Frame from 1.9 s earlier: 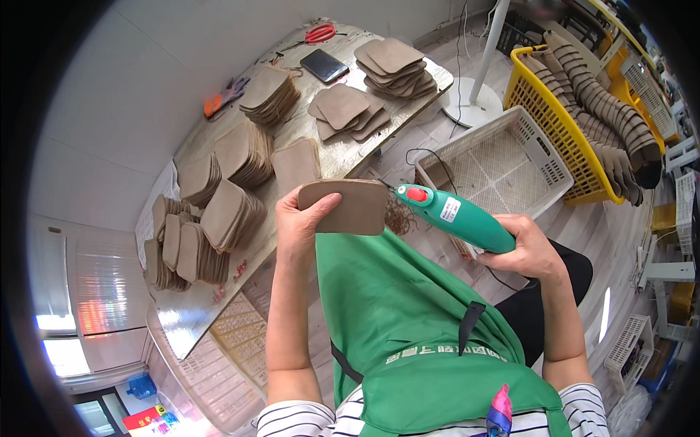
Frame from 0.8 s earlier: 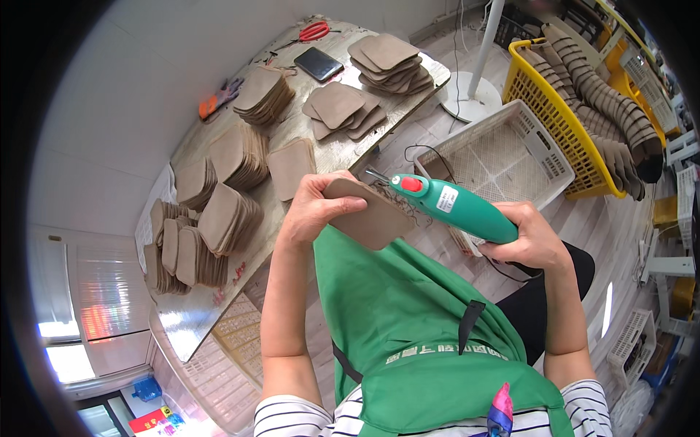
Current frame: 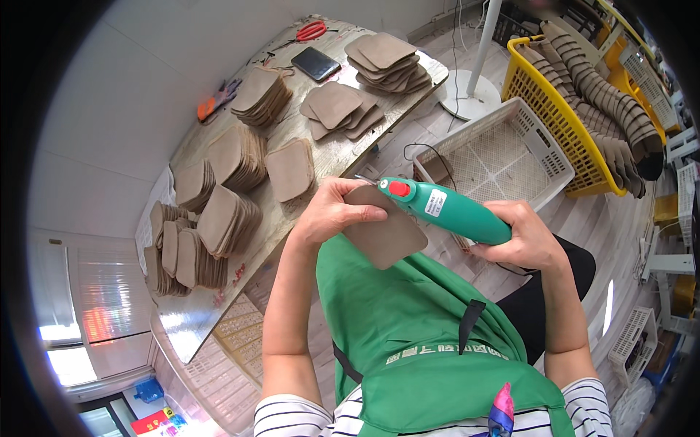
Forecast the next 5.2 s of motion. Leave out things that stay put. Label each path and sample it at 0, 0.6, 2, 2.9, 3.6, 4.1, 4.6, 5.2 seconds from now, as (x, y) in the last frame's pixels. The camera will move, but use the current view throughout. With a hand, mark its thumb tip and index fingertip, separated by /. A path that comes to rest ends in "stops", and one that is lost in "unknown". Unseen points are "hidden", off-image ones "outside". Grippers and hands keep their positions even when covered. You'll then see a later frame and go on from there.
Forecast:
green electric scissors: (443, 210) (454, 208) (435, 213) (448, 209) (453, 209) (446, 220) (433, 216) (452, 196)
brown fabric pad: (383, 227) (326, 97) (326, 97) (326, 97) (326, 97) (326, 97) (326, 97) hidden
brown fabric pad: (289, 170) (289, 170) (343, 183) (362, 214) (334, 204) (333, 210) (361, 230) (321, 94)
left hand: (382, 211)/(381, 201) (304, 136)/(278, 130) (358, 191)/(355, 177) (362, 233)/(368, 215) (320, 202)/(317, 191) (320, 195)/(320, 184) (352, 216)/(355, 198) (304, 80)/(282, 84)
right hand: (480, 250)/(480, 231) (474, 252)/(477, 239) (452, 265)/(455, 249) (485, 253)/(486, 234) (481, 259)/(481, 240) (480, 264)/(478, 245) (470, 261)/(468, 240) (472, 245)/(479, 238)

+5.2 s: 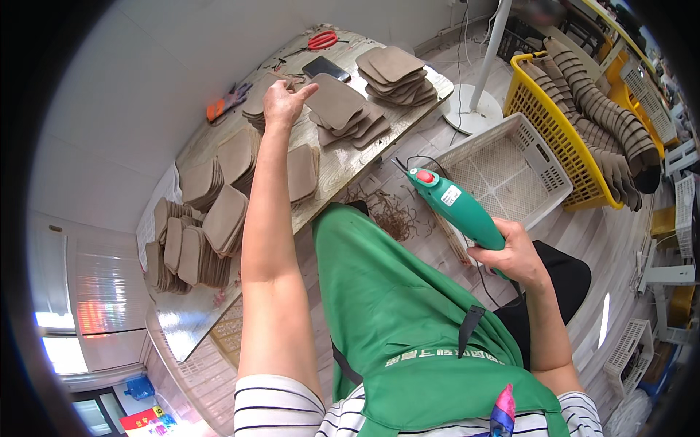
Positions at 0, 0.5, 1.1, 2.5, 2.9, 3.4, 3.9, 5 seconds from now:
green electric scissors: (455, 205) (441, 220) (430, 226) (439, 211) (452, 216) (444, 213) (451, 217) (443, 230)
brown fabric pad: (301, 172) (301, 172) (298, 162) (359, 197) (358, 208) (369, 218) (332, 214) (341, 204)
left hand: (317, 87)/(295, 90) (311, 184)/(282, 179) (310, 174)/(303, 169) (380, 211)/(379, 200) (363, 224)/(362, 215) (363, 238)/(362, 224) (320, 200)/(316, 186) (324, 196)/(321, 181)
right hand: (473, 253)/(480, 246) (460, 264)/(466, 251) (447, 271)/(454, 258) (452, 263)/(454, 250) (474, 265)/(474, 250) (477, 260)/(474, 243) (479, 263)/(480, 249) (470, 276)/(469, 255)

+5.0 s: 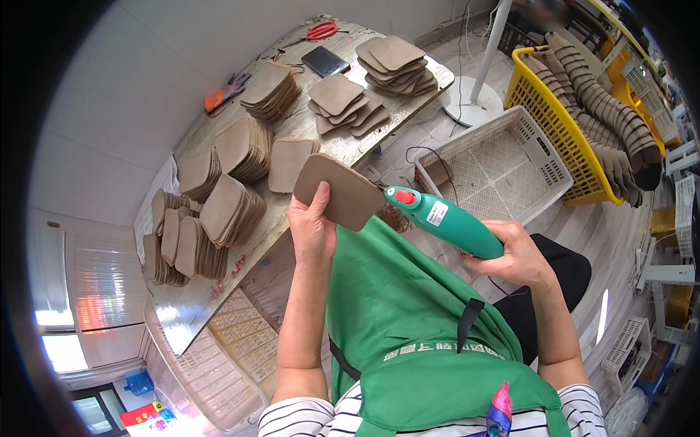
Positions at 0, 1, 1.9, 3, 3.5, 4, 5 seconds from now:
green electric scissors: (443, 220) (454, 184) (440, 209) (433, 214) (437, 209) (453, 202) (459, 201)
brown fabric pad: (339, 191) (339, 141) (336, 95) stops
brown fabric pad: (290, 163) (290, 163) (290, 163) (316, 164) (350, 175) (359, 192) (344, 199)
left hand: (322, 184)/(319, 170) (332, 123)/(327, 118) (313, 177)/(286, 174) (330, 175)/(333, 166) (367, 194)/(369, 188) (362, 209)/(364, 195) (329, 197)/(329, 186)
right hand: (470, 266)/(469, 245) (470, 235)/(475, 225) (458, 254)/(464, 242) (450, 263)/(454, 247) (453, 260)/(455, 244) (470, 252)/(470, 238) (483, 250)/(484, 237)

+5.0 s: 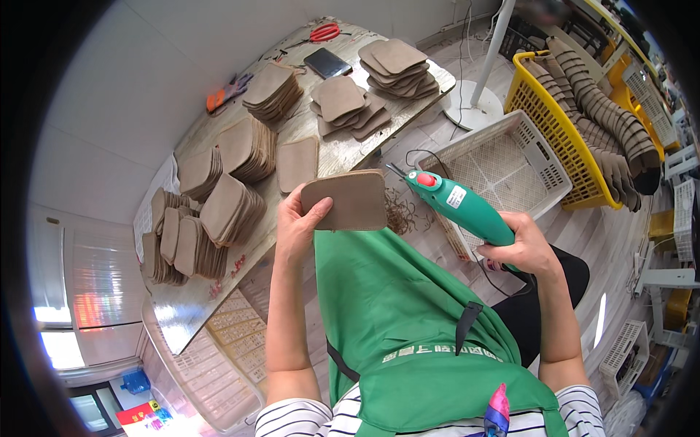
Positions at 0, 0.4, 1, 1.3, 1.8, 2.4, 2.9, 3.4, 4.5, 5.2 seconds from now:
green electric scissors: (459, 204) (453, 216) (445, 223) (436, 218) (467, 192) (448, 208) (436, 213) (431, 218) (455, 214) (461, 214)
brown fabric pad: (346, 201) (351, 207) (358, 218) (375, 231) (352, 123) (344, 96) stops
brown fabric pad: (297, 163) (297, 163) (297, 163) (297, 163) (297, 163) (297, 163) (300, 163) (344, 163) (375, 207) (354, 205)
left hand: (330, 199)/(330, 188) (337, 203)/(335, 190) (345, 203)/(342, 189) (366, 218)/(366, 204) (343, 104)/(337, 92) (319, 173)/(288, 170) (304, 162)/(287, 165) (329, 175)/(329, 162) (361, 207)/(366, 195) (345, 201)/(338, 196)
right hand: (482, 253)/(483, 240) (480, 259)/(479, 244) (475, 264)/(472, 244) (469, 260)/(467, 239) (481, 237)/(486, 234) (465, 251)/(468, 238) (454, 258)/(459, 244) (448, 266)/(451, 251) (486, 256)/(486, 242) (485, 258)/(485, 243)

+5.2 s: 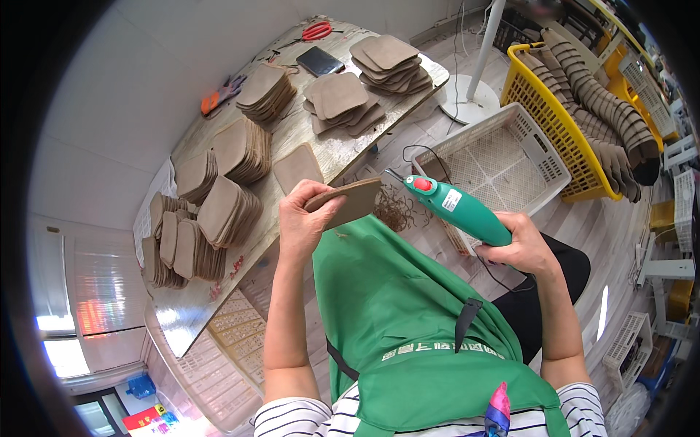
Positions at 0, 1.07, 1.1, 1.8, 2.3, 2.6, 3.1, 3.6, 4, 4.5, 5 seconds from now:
green electric scissors: (457, 209) (438, 222) (438, 222) (458, 189) (449, 205) (435, 213) (431, 214) (444, 196) (456, 211) (447, 205) (456, 212)
brown fabric pad: (346, 203) (368, 224) (369, 226) (332, 97) (328, 91) stops
brown fabric pad: (297, 169) (297, 169) (297, 169) (297, 169) (301, 168) (310, 161) (337, 166) (359, 185) (357, 195) (361, 205) (335, 195)
left hand: (340, 199)/(333, 194) (358, 206)/(353, 199) (361, 208)/(356, 201) (332, 74)/(325, 73) (311, 180)/(282, 180) (314, 169)/(312, 163) (344, 178)/(347, 167) (370, 197)/(371, 186) (353, 210)/(354, 199) (352, 215)/(351, 202) (318, 186)/(317, 175)
right hand: (482, 253)/(482, 238) (474, 259)/(480, 242) (473, 259)/(479, 241) (475, 235)/(480, 229) (464, 247)/(471, 235) (452, 257)/(456, 243) (448, 263)/(452, 247) (457, 250)/(459, 234) (485, 252)/(485, 237) (477, 248)/(477, 234) (482, 256)/(481, 239)

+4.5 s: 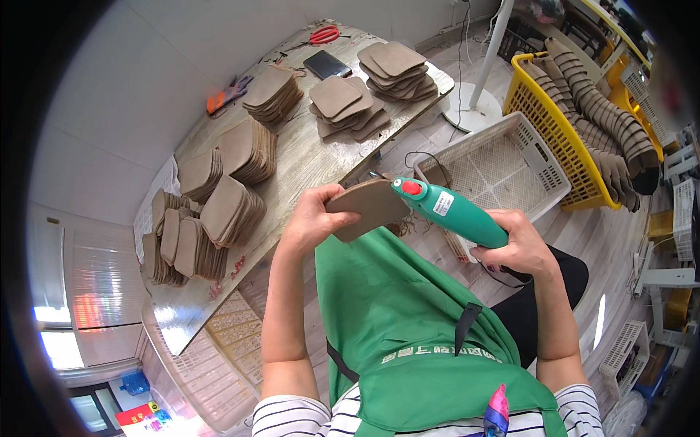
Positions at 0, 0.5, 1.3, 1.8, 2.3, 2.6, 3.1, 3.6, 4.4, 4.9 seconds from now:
green electric scissors: (450, 211) (458, 218) (444, 219) (455, 186) (455, 207) (448, 209) (434, 216) (431, 216) (456, 213) (445, 206)
brown fabric pad: (366, 209) (342, 197) (368, 218) (367, 185) (339, 89) stops
brown fabric pad: (234, 146) (234, 146) (234, 146) (234, 146) (238, 143) (240, 141) (268, 136) (340, 171) (361, 202) (375, 227)
left hand: (356, 219)/(354, 206) (323, 189)/(323, 178) (357, 203)/(359, 191) (360, 173)/(365, 157) (265, 83)/(248, 85) (251, 146)/(228, 148) (267, 136)/(270, 130) (336, 176)/(339, 165) (355, 201)/(359, 194) (367, 231)/(378, 207)
right hand: (478, 254)/(478, 240) (483, 262)/(482, 245) (475, 262)/(473, 242) (476, 234)/(480, 222) (471, 248)/(477, 243) (465, 250)/(473, 240) (450, 261)/(454, 247) (447, 267)/(447, 249) (483, 257)/(481, 241) (477, 249)/(477, 233)

